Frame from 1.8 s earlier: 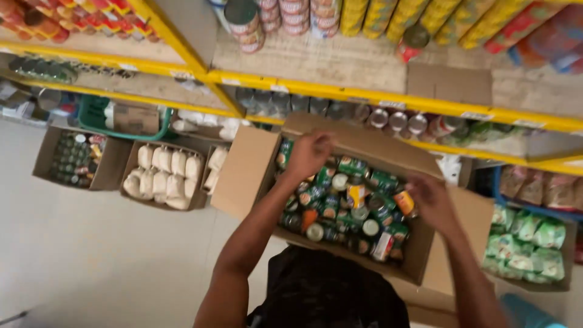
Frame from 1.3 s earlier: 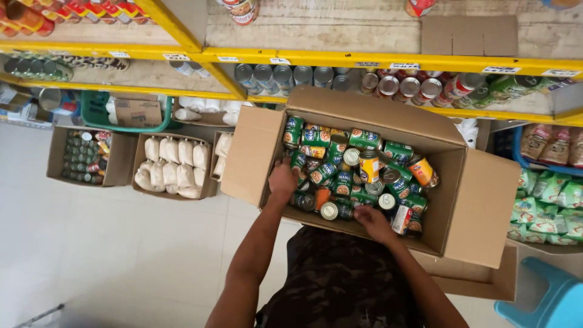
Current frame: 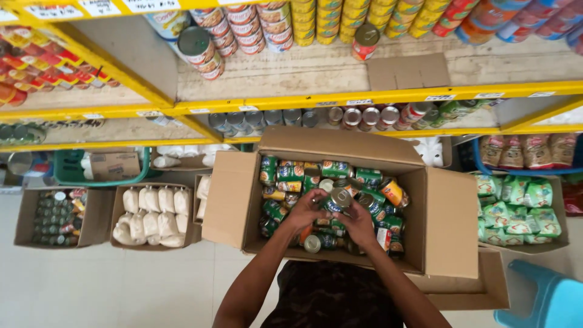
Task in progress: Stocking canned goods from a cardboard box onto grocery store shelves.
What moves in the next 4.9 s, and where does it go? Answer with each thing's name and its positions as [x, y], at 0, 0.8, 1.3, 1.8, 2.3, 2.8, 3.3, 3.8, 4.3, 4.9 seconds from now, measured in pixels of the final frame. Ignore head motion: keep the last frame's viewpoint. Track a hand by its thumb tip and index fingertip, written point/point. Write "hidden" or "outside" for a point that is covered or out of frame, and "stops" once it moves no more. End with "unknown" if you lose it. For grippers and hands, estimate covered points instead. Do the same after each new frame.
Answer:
green MAMA tuna can: [337, 201] outside outside outside outside outside outside hidden hidden hidden
left hand: [329, 216]/[327, 196] [502, 13]/outside outside outside outside outside outside [427, 109]/[422, 91] [320, 217]/[317, 210] [304, 221]/[293, 207]
right hand: [335, 216]/[340, 195] [534, 11]/outside outside outside outside outside outside [443, 116]/[451, 101] [348, 227]/[349, 220] [319, 241]/[322, 233]

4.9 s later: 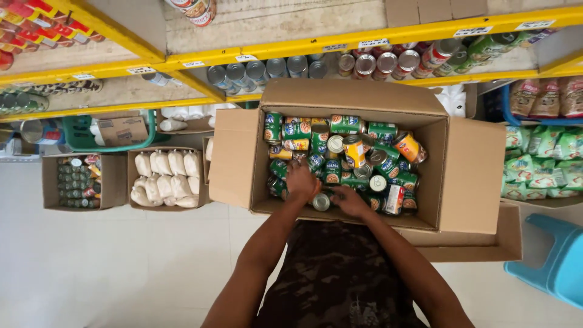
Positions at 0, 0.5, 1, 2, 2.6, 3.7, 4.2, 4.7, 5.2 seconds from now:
green MAMA tuna can: hidden hidden [330, 172] outside outside outside hidden hidden hidden
left hand: [315, 176]/[303, 162] [315, 180]/[303, 164] [326, 186]/[326, 169] outside outside outside outside [328, 60]/[325, 28] [322, 148]/[324, 132]
right hand: [331, 197]/[334, 187] [327, 202]/[326, 193] [330, 184]/[329, 178] outside outside outside outside [386, 95]/[399, 68] [355, 180]/[363, 163]

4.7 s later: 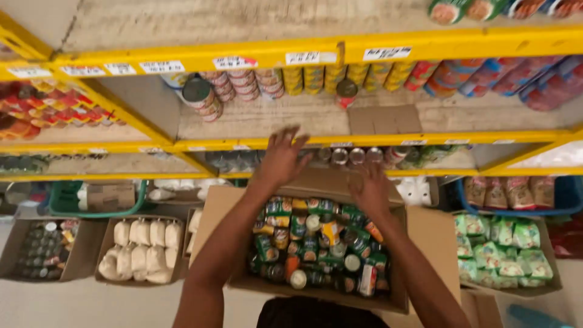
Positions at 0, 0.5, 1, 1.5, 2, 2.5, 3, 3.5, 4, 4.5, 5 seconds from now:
green MAMA tuna can: [322, 206] [322, 206] [325, 215] [316, 223] [338, 195] [375, 148] outside outside outside outside outside
orange-yellow labelled can: [330, 233] [330, 233] [326, 239] [322, 247] [318, 256] stops
left hand: [308, 154]/[307, 134] [302, 223]/[305, 209] [313, 220]/[316, 203] [315, 231]/[314, 223] [325, 204]/[326, 191] [358, 157]/[359, 135] [399, 12]/outside outside outside outside outside
right hand: [351, 182]/[358, 164] [330, 254]/[336, 239] [323, 242]/[330, 222] [324, 237]/[328, 229] [341, 207]/[348, 191] [377, 159]/[387, 139] [397, 11]/outside [403, 2]/outside outside outside outside

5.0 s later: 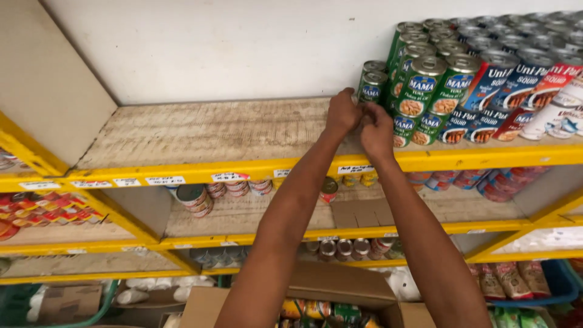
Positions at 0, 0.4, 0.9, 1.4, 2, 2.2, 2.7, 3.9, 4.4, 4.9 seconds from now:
green MAMA tuna can: outside outside outside outside outside outside [346, 278] [379, 112] [379, 101] [380, 98]
left hand: [362, 105]/[351, 90] [340, 170]/[341, 148] [300, 321]/[299, 307] outside outside outside [341, 292]/[336, 263] [370, 125]/[362, 105] [365, 117]/[360, 104] [366, 115]/[361, 104]
right hand: [367, 118]/[365, 104] [344, 182]/[343, 171] outside/[324, 320] outside outside outside [352, 290]/[365, 269] [370, 143]/[385, 116] [367, 139]/[371, 113] [369, 133]/[371, 113]

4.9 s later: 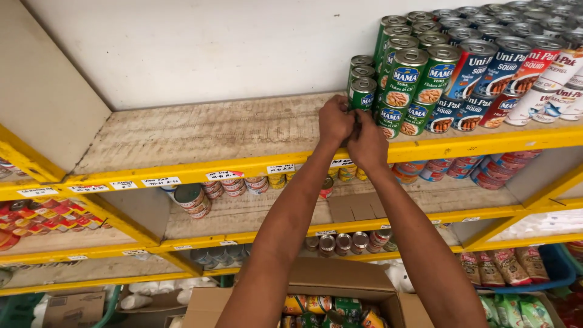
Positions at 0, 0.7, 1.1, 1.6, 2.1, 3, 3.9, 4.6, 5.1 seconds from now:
green MAMA tuna can: hidden hidden hidden hidden outside outside [357, 145] [356, 114] [360, 112]
left hand: [353, 112]/[347, 101] [351, 129]/[348, 110] [332, 264]/[333, 254] outside outside outside [346, 163]/[342, 131] [349, 127]/[347, 104] [349, 126]/[349, 109]
right hand: [355, 129]/[356, 109] [353, 164]/[360, 139] [351, 287]/[353, 273] outside outside outside [361, 170]/[373, 139] [361, 131]/[369, 119] [361, 132]/[372, 124]

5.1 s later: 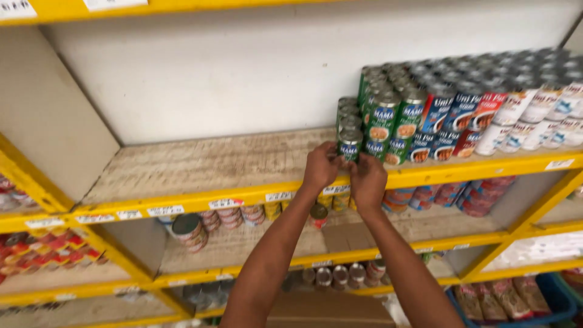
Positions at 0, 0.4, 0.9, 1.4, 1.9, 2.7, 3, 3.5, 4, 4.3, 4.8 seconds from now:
green MAMA tuna can: [350, 147] [351, 150] [350, 156] hidden hidden hidden hidden hidden [335, 150] stops
green MAMA tuna can: outside outside outside outside outside outside outside outside [342, 221] [333, 123] [341, 84]
left hand: [341, 158]/[340, 145] [344, 160]/[338, 150] [348, 169]/[342, 159] [337, 238]/[337, 226] outside outside outside outside [338, 239]/[325, 211] [331, 137]/[319, 113] [342, 98]/[332, 76]
right hand: [352, 163]/[360, 156] [354, 165]/[360, 158] [354, 176]/[357, 171] [345, 272]/[347, 261] outside outside outside outside [352, 240]/[360, 213] [344, 133]/[350, 119] [340, 102]/[338, 82]

